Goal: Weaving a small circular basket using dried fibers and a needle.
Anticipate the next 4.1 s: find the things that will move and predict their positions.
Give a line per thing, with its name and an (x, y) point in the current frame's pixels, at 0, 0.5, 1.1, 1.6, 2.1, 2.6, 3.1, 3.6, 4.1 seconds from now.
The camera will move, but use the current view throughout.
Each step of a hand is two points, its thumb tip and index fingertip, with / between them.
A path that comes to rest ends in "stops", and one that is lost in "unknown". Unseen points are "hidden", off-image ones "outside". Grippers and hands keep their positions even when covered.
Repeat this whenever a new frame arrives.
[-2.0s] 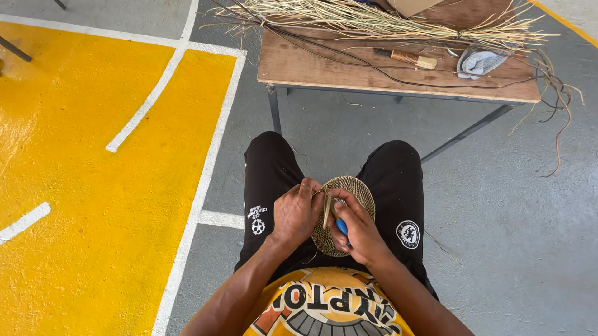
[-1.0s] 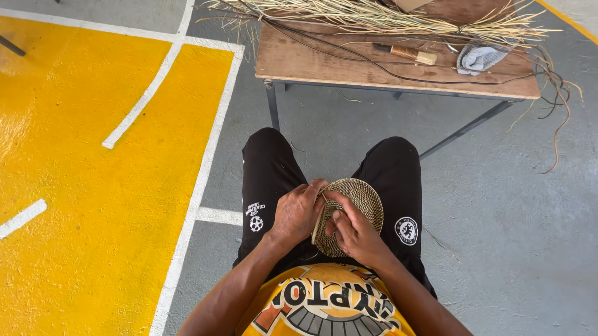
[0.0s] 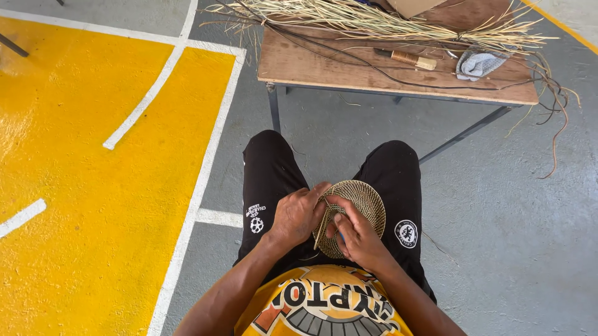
round woven basket: (350, 218) (351, 219) (320, 228) (324, 229) (327, 229) stops
blue-handled needle tool: (344, 232) (345, 232) (356, 201) stops
thin dried fiber strand: (320, 226) (324, 227) (306, 214) (311, 218) (315, 210) (316, 214) (316, 217) (319, 216) (321, 215)
left hand: (322, 201)/(325, 182) (324, 200)/(327, 182) (320, 196)/(319, 187) (316, 195)/(312, 191) (308, 199)/(297, 202) (306, 201)/(297, 200) (306, 199)/(296, 195) (315, 195)/(297, 202) (321, 199)/(304, 194)
right hand: (337, 215)/(325, 201) (340, 210)/(326, 201) (340, 198)/(341, 189) (334, 202)/(335, 192) (339, 199)/(341, 191) (335, 201)/(340, 193) (332, 202)/(329, 190) stops

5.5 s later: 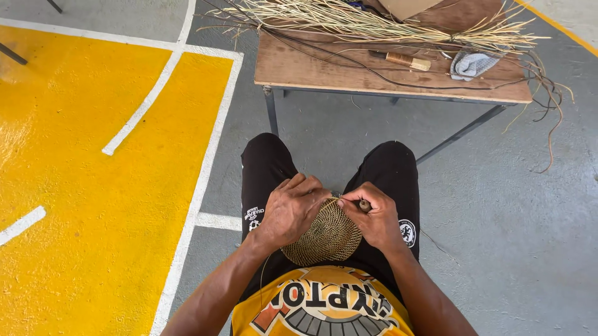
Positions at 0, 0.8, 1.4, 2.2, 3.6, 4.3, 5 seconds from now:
blue-handled needle tool: (364, 205) (357, 205) (359, 206) (365, 205) (393, 178) (367, 180) (363, 186)
thin dried fiber strand: (331, 200) (309, 221) (323, 208) (317, 211) (352, 182) (350, 184) (357, 191)
left hand: (324, 202)/(327, 193) (316, 195)/(311, 193) (325, 200)/(306, 191) (316, 194)/(316, 190) (321, 192)/(325, 188) stops
right hand: (340, 202)/(344, 203) (335, 204)/(332, 196) (336, 204)/(333, 197) (342, 204)/(339, 196) (381, 156)/(380, 158) (346, 175)/(343, 168) (342, 180)/(341, 180)

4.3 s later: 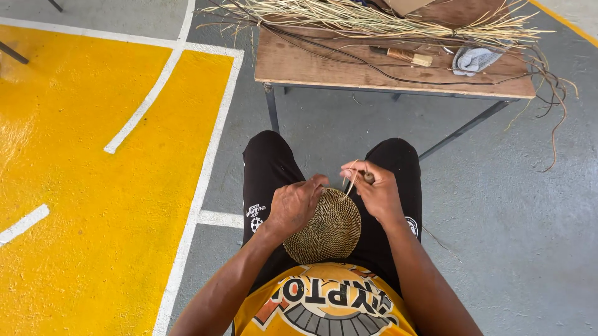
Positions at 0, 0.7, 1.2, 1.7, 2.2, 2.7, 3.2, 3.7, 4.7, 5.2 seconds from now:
blue-handled needle tool: (368, 178) (364, 184) (363, 183) (363, 186) (359, 195) (355, 199) (357, 181) (349, 200) (352, 190) (354, 185)
thin dried fiber strand: (351, 183) (358, 190) (361, 172) (362, 172) (354, 170) (348, 177) (356, 163) (336, 167) (329, 232) (314, 186)
right hand: (347, 174)/(344, 167) (343, 178)/(342, 178) (341, 181)/(339, 189) (341, 186)/(340, 191) (339, 197)/(336, 194) (335, 196)/(341, 181) (341, 176)/(341, 176) (341, 190)/(342, 183) (312, 288)/(307, 284) (337, 178)/(334, 172)

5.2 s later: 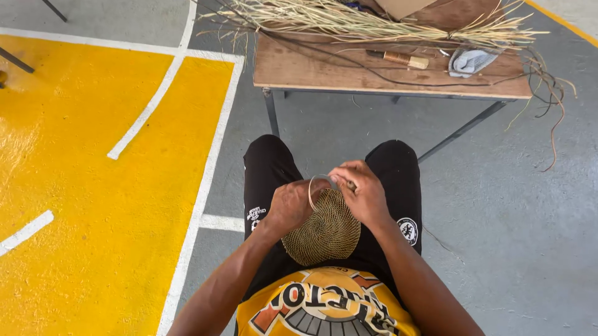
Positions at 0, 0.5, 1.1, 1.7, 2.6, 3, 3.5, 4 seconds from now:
blue-handled needle tool: (351, 186) (357, 179) (354, 180) (356, 179) (365, 199) (359, 204) (353, 175) (345, 205)
thin dried fiber strand: (311, 188) (344, 186) (346, 186) (349, 172) (346, 173) (343, 173) (341, 158) (331, 164)
right hand: (334, 179)/(331, 173) (336, 175)/(337, 174) (334, 184)/(333, 183) (335, 183)/(334, 186) (345, 200)/(342, 196) (337, 199)/(346, 187) (337, 178)/(337, 179) (331, 196)/(333, 189)

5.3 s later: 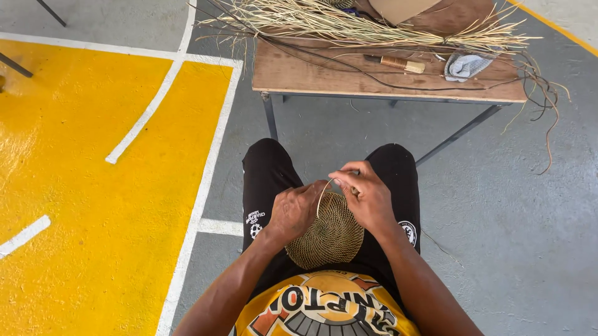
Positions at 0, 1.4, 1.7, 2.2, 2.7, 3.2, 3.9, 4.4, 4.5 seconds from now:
thin dried fiber strand: (321, 195) (341, 193) (332, 187) (337, 172) (324, 227) (323, 192) (346, 192) (342, 187) (342, 186)
left hand: (319, 194)/(325, 182) (321, 195)/(321, 192) (318, 191)/(317, 191) (317, 193)/(316, 192) (317, 190)/(313, 190) (316, 194)/(319, 189) (318, 193)/(319, 182) (320, 193)/(321, 194) (321, 194)/(321, 193)
right hand: (338, 183)/(333, 174) (334, 188)/(331, 187) (339, 186)/(341, 179) (326, 199)/(326, 193) (307, 286)/(303, 280) (343, 181)/(339, 171) (333, 183)/(335, 182) (337, 188)/(334, 189) (334, 187)/(332, 189)

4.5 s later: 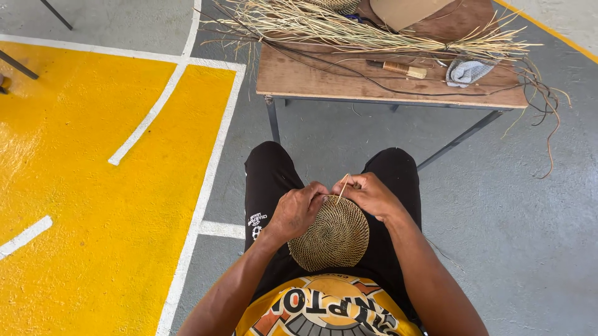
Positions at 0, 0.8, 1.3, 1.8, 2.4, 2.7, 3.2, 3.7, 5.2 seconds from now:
blue-handled needle tool: (356, 186) hidden hidden hidden (367, 196) (358, 190) (361, 187) (361, 188) (366, 191)
thin dried fiber strand: (344, 189) (341, 175) (344, 175) (328, 226) (337, 204) (335, 198) (350, 196) (351, 198) (360, 200)
right hand: (336, 190)/(334, 192) (331, 202)/(329, 195) (331, 202)/(331, 195) (308, 287)/(312, 268) (351, 187)/(345, 178) (340, 184)/(337, 176) (342, 186)/(341, 182) (340, 191)/(338, 189) (342, 195)/(339, 195)

